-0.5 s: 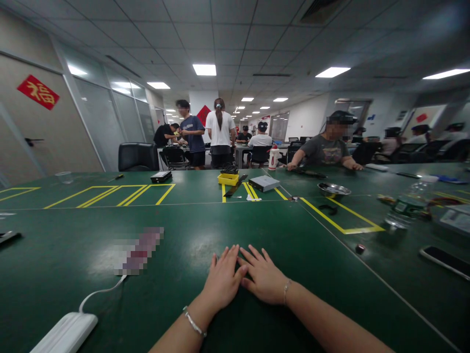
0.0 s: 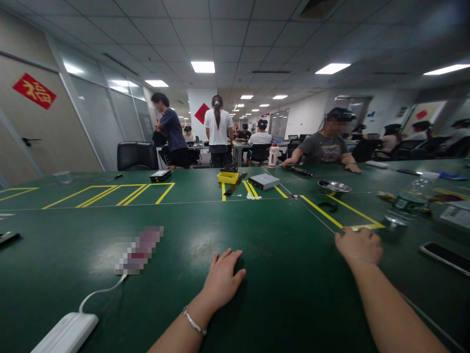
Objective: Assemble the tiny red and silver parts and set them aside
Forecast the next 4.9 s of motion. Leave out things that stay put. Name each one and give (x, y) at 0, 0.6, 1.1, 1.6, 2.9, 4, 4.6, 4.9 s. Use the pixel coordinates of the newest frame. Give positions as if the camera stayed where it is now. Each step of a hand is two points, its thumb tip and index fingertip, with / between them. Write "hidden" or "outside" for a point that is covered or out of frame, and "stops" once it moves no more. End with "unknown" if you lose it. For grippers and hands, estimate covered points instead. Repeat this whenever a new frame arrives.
tiny silver and dark metal part: hidden hidden hidden (244, 260) (235, 255) (236, 258) (234, 252) (239, 254)
tiny red plastic part: (359, 244) (359, 244) (359, 244) (359, 244) (340, 236) (247, 256) stops
left hand: (243, 271)/(243, 253) (243, 272)/(244, 254) (242, 272)/(244, 256) (249, 281)/(245, 260) (237, 261)/(237, 256) (239, 265)/(239, 259) (237, 254)/(239, 249) (234, 252)/(241, 253)
right hand: (337, 232)/(344, 230) (354, 244)/(355, 245) (345, 237)/(342, 237) (246, 264)/(246, 257) (338, 239)/(333, 237) (248, 254)/(245, 252) (248, 253)/(243, 254) (248, 260)/(245, 255)

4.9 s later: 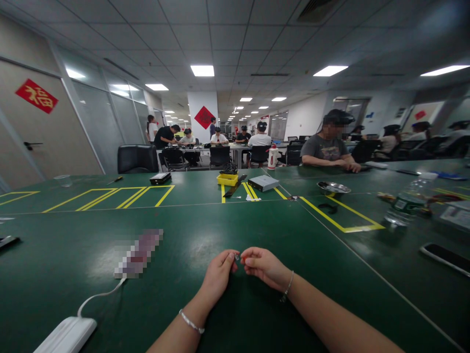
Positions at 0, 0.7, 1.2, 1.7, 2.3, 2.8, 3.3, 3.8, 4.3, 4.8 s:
tiny silver and dark metal part: (237, 257) (238, 258) (237, 257) (239, 258) (243, 267) (232, 255) (237, 259) (233, 255) (239, 261) (237, 260)
left hand: (233, 255)/(240, 256) (237, 262)/(239, 257) (234, 254)/(237, 266) (236, 256)/(238, 263) (240, 274)/(241, 268) (236, 258)/(235, 252) (240, 265)/(237, 259) (237, 258)/(236, 259) (239, 265)/(240, 262) (239, 266)/(239, 256)
right hand: (247, 262)/(244, 257) (247, 257)/(244, 257) (248, 252)/(245, 258) (248, 266)/(245, 258) (249, 261)/(246, 254) (249, 256)/(246, 259) (250, 257)/(248, 256) (250, 266)/(247, 259) (249, 259)/(245, 256) (249, 258)/(247, 257)

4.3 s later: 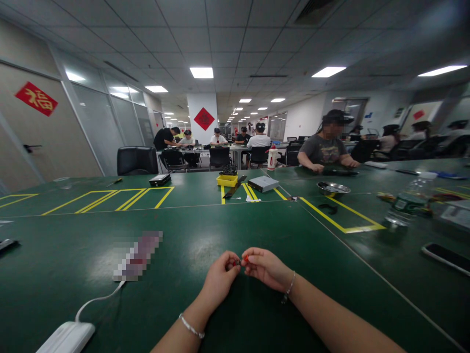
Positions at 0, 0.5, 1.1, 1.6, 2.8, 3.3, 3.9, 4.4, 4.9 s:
left hand: (239, 267)/(240, 264) (239, 268)/(239, 258) (236, 263)/(238, 252) (241, 274)/(240, 259) (240, 273)/(236, 254) (232, 260)/(232, 246) (237, 267)/(233, 253) (234, 262)/(236, 254) (242, 276)/(242, 270)

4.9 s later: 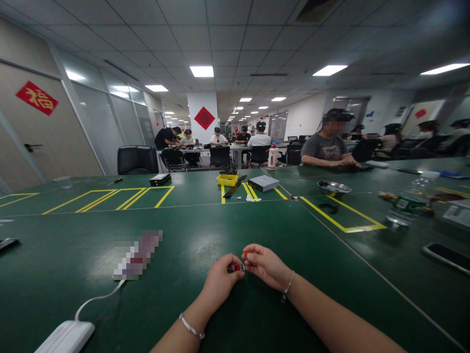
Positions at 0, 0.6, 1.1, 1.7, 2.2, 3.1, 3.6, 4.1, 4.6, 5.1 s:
tiny silver and dark metal part: (242, 268) (234, 261) (236, 263) (235, 257) (236, 258) (235, 254) (239, 264) (238, 263) (239, 260) (236, 259)
tiny red plastic part: (245, 256) (244, 265) (245, 261) (243, 263) (246, 272) (246, 266) (247, 261) (246, 255) (243, 255) (239, 257)
left hand: (242, 275)/(242, 269) (236, 264)/(239, 261) (239, 269)/(240, 263) (232, 253)/(238, 265) (237, 263)/(238, 264) (233, 254)/(237, 264) (239, 269)/(239, 267) (239, 268)/(240, 265) stops
right hand: (249, 257)/(247, 252) (248, 268)/(245, 263) (249, 264)/(247, 258) (249, 263)/(244, 260) (250, 276)/(246, 268) (250, 273)/(249, 264) (250, 264)/(248, 261) (249, 258)/(246, 248) (243, 260)/(242, 253) (242, 262)/(238, 259)

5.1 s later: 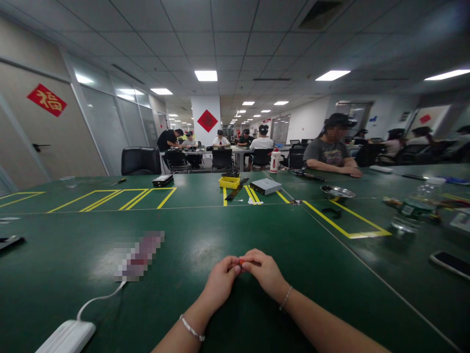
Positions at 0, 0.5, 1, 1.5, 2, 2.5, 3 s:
tiny silver and dark metal part: (238, 263) (271, 249) (299, 238) (320, 230) (338, 239) (361, 252) (361, 252)
tiny red plastic part: (242, 261) (240, 264) (289, 242) (319, 228) (337, 238) (361, 252) (361, 252)
right hand: (244, 265)/(240, 262) (239, 278)/(235, 259) (244, 274)/(238, 267) (316, 232)/(318, 228) (356, 249)/(362, 254) (286, 237)/(289, 225) (247, 275)/(241, 259)

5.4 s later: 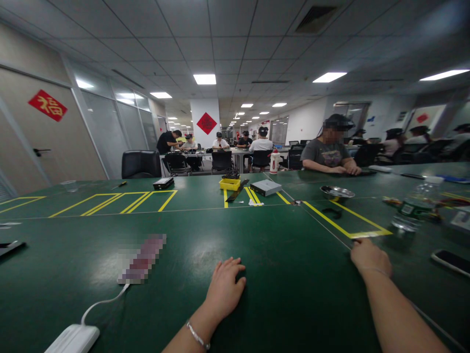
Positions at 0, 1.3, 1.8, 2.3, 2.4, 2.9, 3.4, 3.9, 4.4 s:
tiny red plastic part: (362, 252) (362, 252) hidden hidden hidden hidden (250, 263) (249, 265) (243, 268)
left hand: (242, 279)/(247, 269) (245, 269)/(247, 281) (244, 268)/(245, 281) (244, 272)/(244, 270) (242, 273)/(242, 268) (239, 263)/(242, 271) (241, 274)/(241, 267) (241, 268)/(242, 268) (242, 272)/(242, 270)

